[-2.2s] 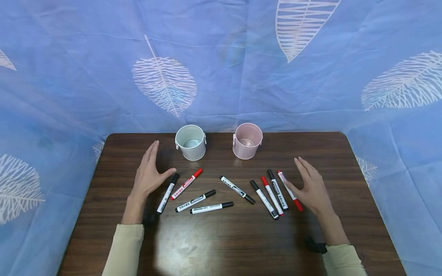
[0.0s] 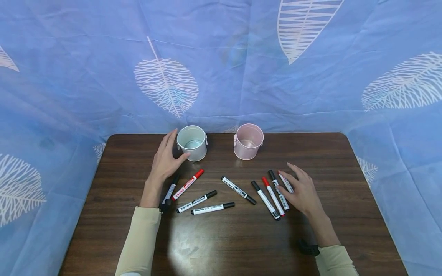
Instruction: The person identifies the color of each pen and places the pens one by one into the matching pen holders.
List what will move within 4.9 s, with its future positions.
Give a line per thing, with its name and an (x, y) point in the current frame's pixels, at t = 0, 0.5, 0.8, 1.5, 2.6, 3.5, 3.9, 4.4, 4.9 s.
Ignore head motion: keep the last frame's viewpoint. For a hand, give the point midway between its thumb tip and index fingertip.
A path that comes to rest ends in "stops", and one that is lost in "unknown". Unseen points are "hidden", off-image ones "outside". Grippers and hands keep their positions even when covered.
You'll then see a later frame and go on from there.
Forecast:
white marker with black cap: (279, 191) (279, 191) (279, 191) (276, 185) (280, 174) (272, 159) (257, 151) (238, 138) (228, 132)
right hand: (284, 180) (284, 183) (283, 184) (280, 186) (283, 173) (277, 159) (265, 150) (246, 137) (237, 130)

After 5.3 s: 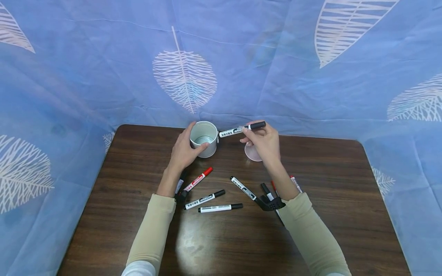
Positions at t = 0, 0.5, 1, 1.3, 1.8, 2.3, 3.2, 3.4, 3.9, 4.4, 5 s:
white marker with black cap: (242, 130) (235, 128) (231, 128) (229, 127) (226, 126) (224, 127) (218, 130) (217, 131) (214, 133) (207, 134) (207, 134)
right hand: (250, 127) (244, 125) (240, 124) (238, 123) (235, 122) (232, 123) (226, 127) (225, 128) (223, 131) (224, 131) (230, 136)

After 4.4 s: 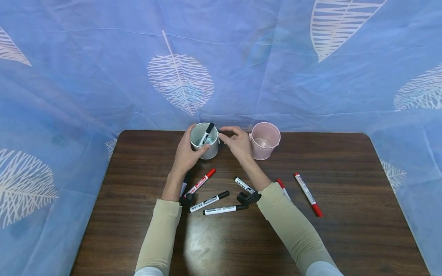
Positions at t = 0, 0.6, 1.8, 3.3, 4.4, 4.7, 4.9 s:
right hand: (224, 132) (230, 136) (241, 150) (262, 164) (272, 169) (272, 172) (273, 173)

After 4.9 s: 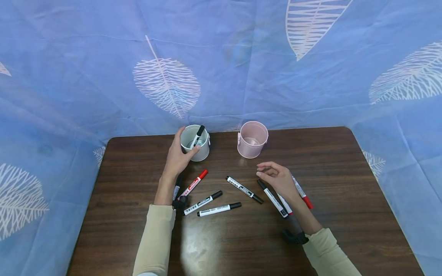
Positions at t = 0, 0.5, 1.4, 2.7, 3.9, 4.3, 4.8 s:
white marker with black cap: (272, 199) (272, 199) (272, 199) (273, 199) (270, 192) (268, 187) (264, 171)
right hand: (263, 169) (263, 170) (269, 173) (267, 186) (267, 181) (269, 177) (273, 166)

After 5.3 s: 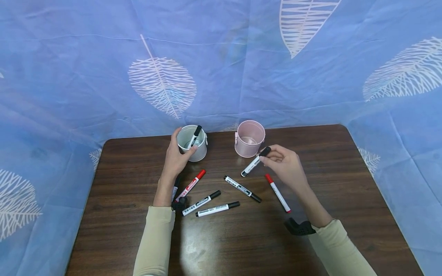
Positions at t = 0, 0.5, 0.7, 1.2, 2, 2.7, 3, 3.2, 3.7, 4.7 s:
white marker with black cap: (256, 162) (250, 149) (248, 146) (240, 142) (225, 131) (212, 123) (210, 123) (210, 123) (205, 125) (204, 134)
right hand: (266, 156) (262, 144) (260, 141) (251, 137) (235, 126) (222, 116) (220, 117) (219, 117) (215, 119) (211, 129)

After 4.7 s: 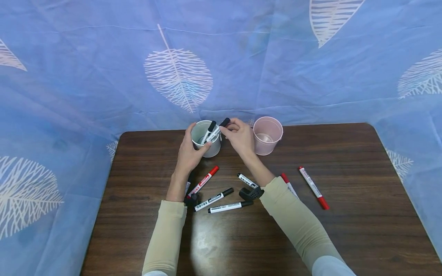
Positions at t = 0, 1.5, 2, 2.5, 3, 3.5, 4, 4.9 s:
white marker with black cap: (218, 130) (210, 134) stops
right hand: (227, 126) (235, 136) (242, 145) (251, 158) (253, 161) (258, 167) (262, 172) (265, 181)

